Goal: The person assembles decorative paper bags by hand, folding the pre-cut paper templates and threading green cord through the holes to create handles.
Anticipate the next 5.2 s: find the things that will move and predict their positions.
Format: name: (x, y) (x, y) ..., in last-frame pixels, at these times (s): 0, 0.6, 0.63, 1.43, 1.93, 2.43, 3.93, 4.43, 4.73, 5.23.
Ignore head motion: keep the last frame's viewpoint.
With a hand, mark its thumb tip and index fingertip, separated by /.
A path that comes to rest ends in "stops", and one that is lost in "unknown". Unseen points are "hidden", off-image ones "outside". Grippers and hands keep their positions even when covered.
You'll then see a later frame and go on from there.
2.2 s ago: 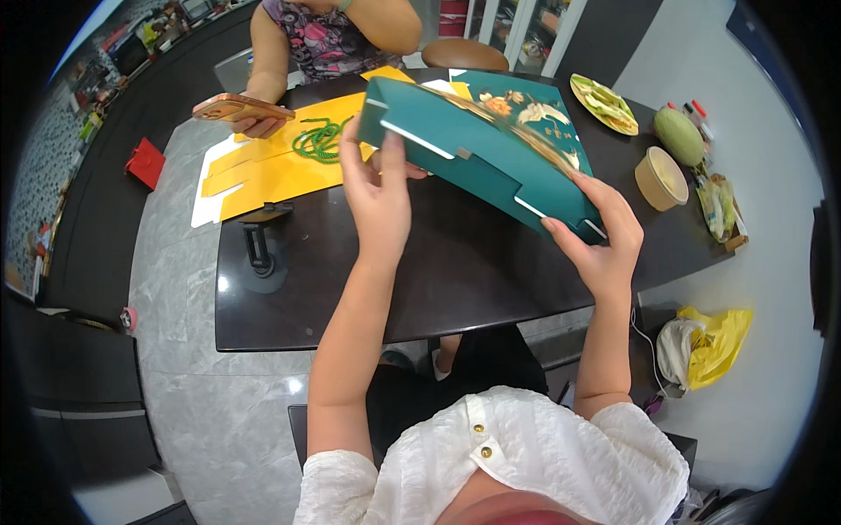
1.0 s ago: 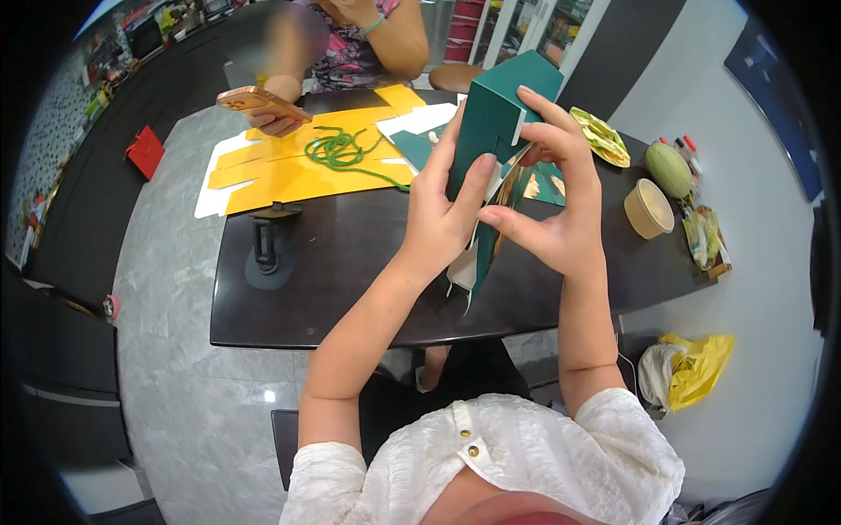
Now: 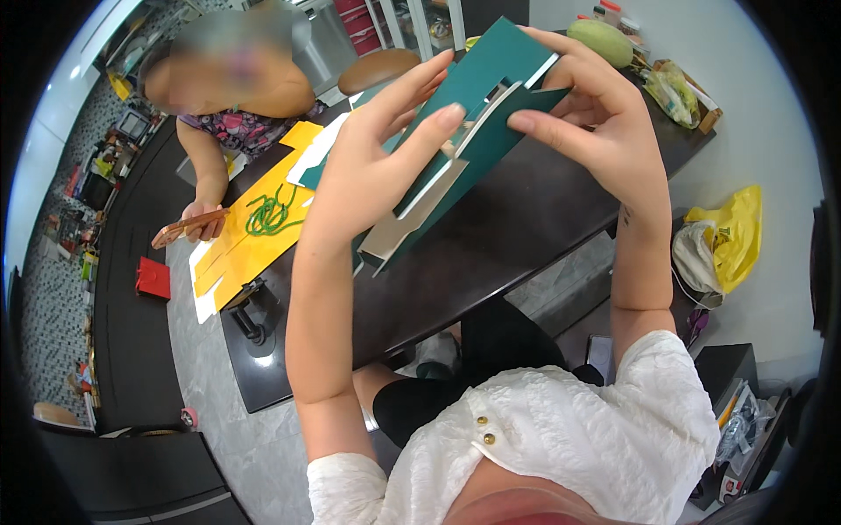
green paper bag with crane and lotus print: (467, 138) (390, 120) (389, 119) (388, 125) (388, 128) (390, 135) (348, 179) (360, 170) (368, 178) (372, 177)
left hand: (458, 115)/(447, 59) (383, 82)/(361, 48) (380, 83)/(357, 48) (365, 97)/(351, 77) (356, 102)/(342, 73) (363, 108)/(345, 78) (301, 90)/(282, 69) (338, 108)/(309, 85) (326, 107)/(302, 110) (312, 103)/(295, 111)
right hand: (519, 126)/(527, 87) (405, 26)/(431, 1) (402, 29)/(426, 7) (386, 40)/outside (396, 46)/outside (387, 45)/outside (359, 121)/(336, 63) (383, 112)/(370, 62) (383, 141)/(344, 82) (395, 132)/(339, 77)

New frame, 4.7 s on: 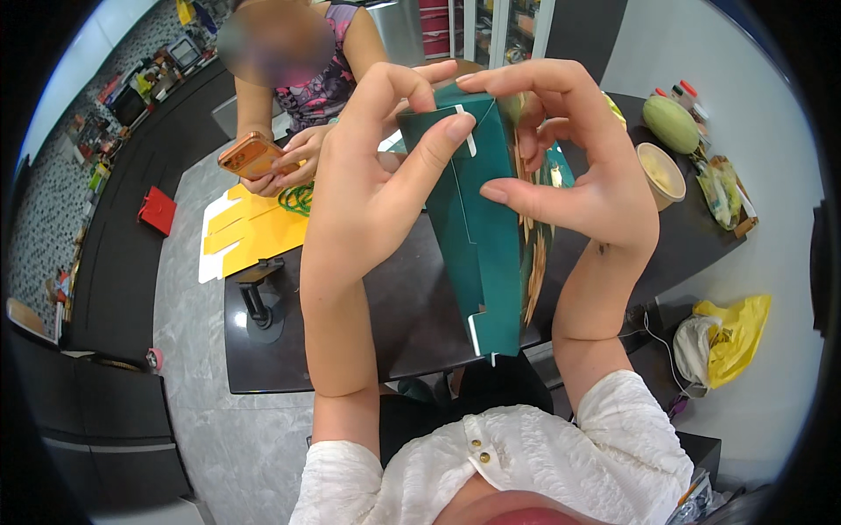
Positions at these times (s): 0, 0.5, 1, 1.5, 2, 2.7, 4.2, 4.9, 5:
green paper bag with crane and lotus print: (484, 220) (487, 220) (486, 223) (478, 205) (482, 207) (449, 192) (493, 179) (504, 204) (512, 203)
left hand: (463, 122)/(429, 111) (452, 112)/(422, 109) (458, 108)/(423, 103) (439, 76)/(410, 73) (425, 62)/(431, 46) (343, 65)/(356, 62) (528, 179)/(495, 57) (493, 147)/(466, 57) (505, 150)/(479, 47)
right hand: (505, 184)/(501, 107) (517, 177)/(488, 94) (517, 181)/(492, 91) (460, 61)/(426, 23) (483, 45)/(428, 34) (452, 175)/(430, 78) (564, 121)/(560, 67) (527, 109)/(536, 46) (542, 103)/(539, 49)

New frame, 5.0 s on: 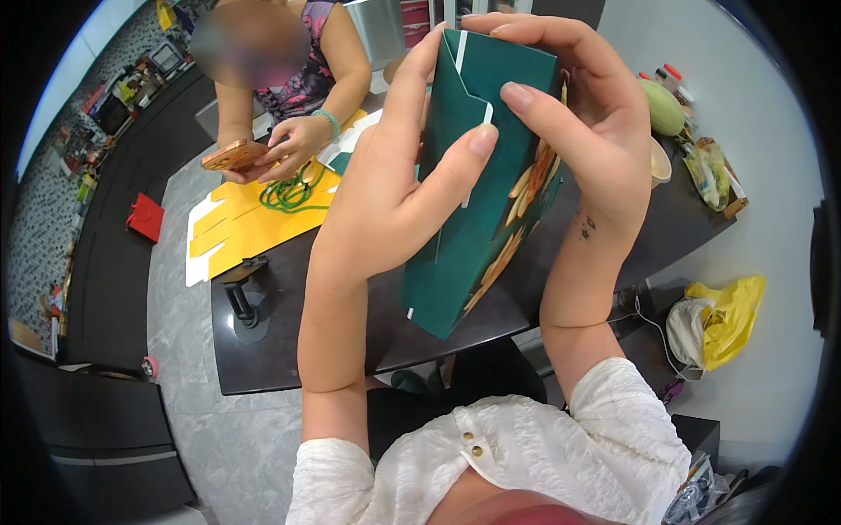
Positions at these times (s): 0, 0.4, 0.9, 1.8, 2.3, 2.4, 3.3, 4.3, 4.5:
green paper bag with crane and lotus print: (481, 184) (481, 188) (477, 197) (478, 202) (478, 195) (479, 195) (486, 184) (496, 172) (508, 180)
left hand: (470, 130)/(441, 30) (472, 134)/(431, 37) (463, 138)/(424, 34) (488, 108)/(436, 24) (457, 108)/(443, 33) (451, 111)/(446, 38) (494, 125)/(447, 33) (513, 115)/(473, 42) (517, 116)/(473, 38)
right hand: (505, 80)/(501, 27) (515, 96)/(497, 46) (507, 104)/(471, 61) (491, 66)/(479, 14) (474, 71)/(484, 36) (482, 69)/(490, 35) (517, 74)/(538, 62) (531, 60)/(555, 58) (548, 63)/(546, 46)

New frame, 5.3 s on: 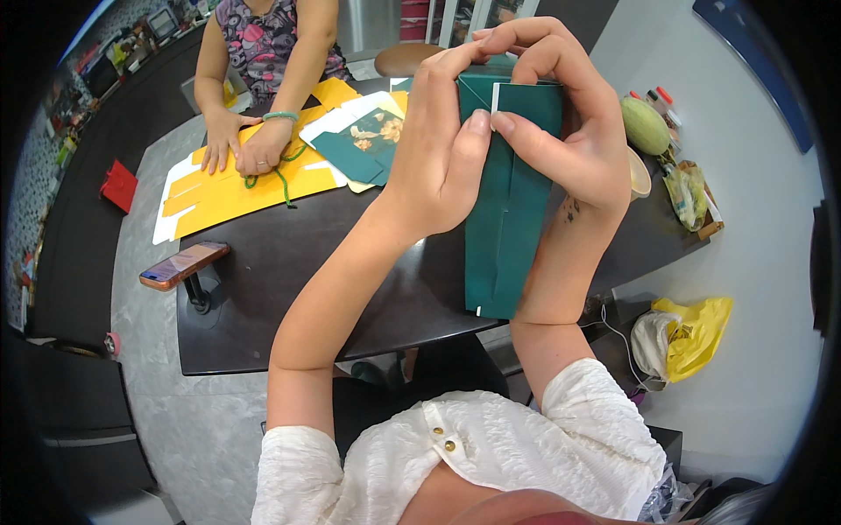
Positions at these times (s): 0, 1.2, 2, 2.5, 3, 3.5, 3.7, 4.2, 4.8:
green paper bag with crane and lotus print: (506, 197) (533, 193) (504, 190) (485, 176) (375, 100) (417, 104) (492, 127) (502, 200) (482, 187)
left hand: (485, 122)/(481, 53) (507, 129)/(505, 63) (487, 99)/(478, 49) (433, 66)/(436, 42) (228, 62)/(240, 51) (245, 57)/(249, 46) (316, 88)/(314, 73) (415, 234)/(394, 192) (400, 251)/(360, 172)
right hand: (504, 120)/(525, 94) (549, 110)/(562, 81) (504, 81)/(509, 59) (470, 64)/(465, 37) (562, 69)/(543, 55) (483, 230)/(559, 144) (555, 227)/(621, 173) (569, 256)/(576, 240) (557, 237)/(583, 189)

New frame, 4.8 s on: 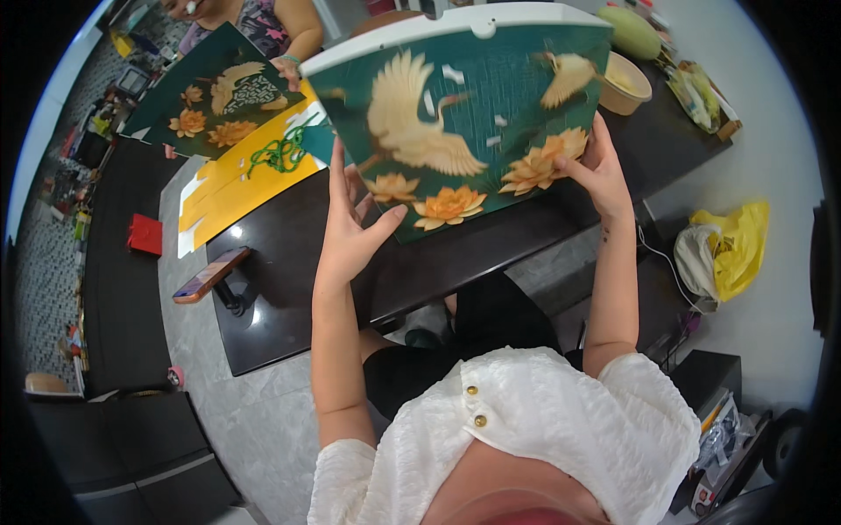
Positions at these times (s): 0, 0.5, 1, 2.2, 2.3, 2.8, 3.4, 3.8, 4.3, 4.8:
green paper bag with crane and lotus print: (460, 125) (414, 153) (426, 133) (506, 87) (476, 125) (458, 131) (454, 100) stops
green cord: hidden hidden hidden (275, 152) (277, 155) (357, 178) (357, 173) (362, 155) (393, 127) (477, 155)
green cord: hidden hidden hidden (275, 152) (278, 155) (381, 185) (375, 220) (360, 222) stops
left hand: (398, 208)/(342, 145) (379, 228)/(278, 185) (371, 178)/(281, 140) (314, 162)/(292, 145) (304, 166)/(289, 153) (354, 185)/(357, 189) (355, 179)/(354, 177) (356, 170)/(361, 174) (370, 171)/(384, 178) (416, 206)/(416, 215)
right hand: (556, 157)/(572, 102) (514, 152)/(522, 102) (510, 105)/(521, 57) (573, 137)/(597, 103) (560, 157)/(561, 113) (569, 131)/(557, 103) (516, 155)/(497, 123) (390, 153)/(387, 155) (431, 84)/(426, 95) (636, 45)/(617, 55)

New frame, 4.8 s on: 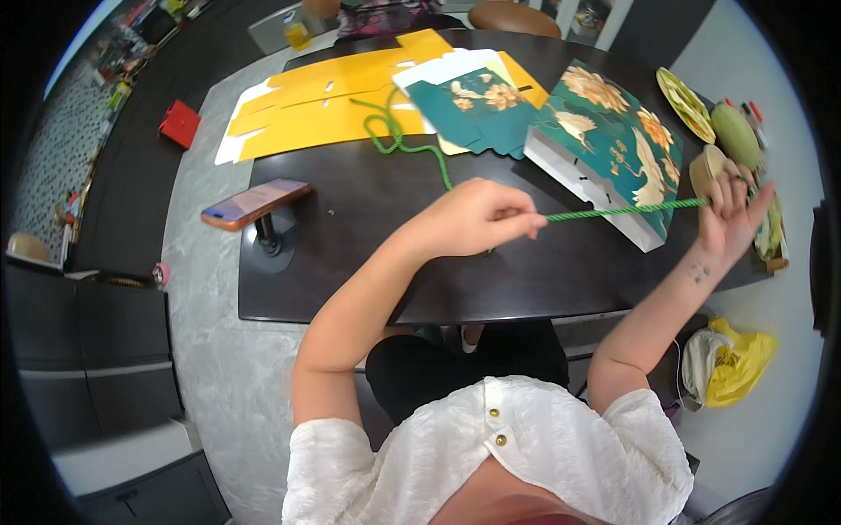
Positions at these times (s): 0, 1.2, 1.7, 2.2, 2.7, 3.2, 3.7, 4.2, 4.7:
green paper bag with crane and lotus print: (607, 151) (610, 155) (594, 154) (591, 152) (591, 147) (590, 145) (584, 141) stops
green cord: (618, 210) (648, 232) (636, 236) (625, 227) (624, 228) (613, 226) (609, 224) (606, 225) (598, 220)
left hand: (535, 227)/(525, 233) (561, 143)/(565, 156) (553, 145)/(560, 149) (563, 148)/(563, 155) (564, 149)/(565, 152) (554, 149)/(559, 154) (560, 155)/(561, 163) stops
right hand: (765, 183)/(748, 181) (601, 153)/(601, 143) (594, 161)/(590, 151) (589, 144)/(592, 136) (584, 141)/(588, 136) (579, 153)/(579, 146) (579, 153)/(576, 143) (573, 158)/(571, 149) (575, 156)/(578, 147)

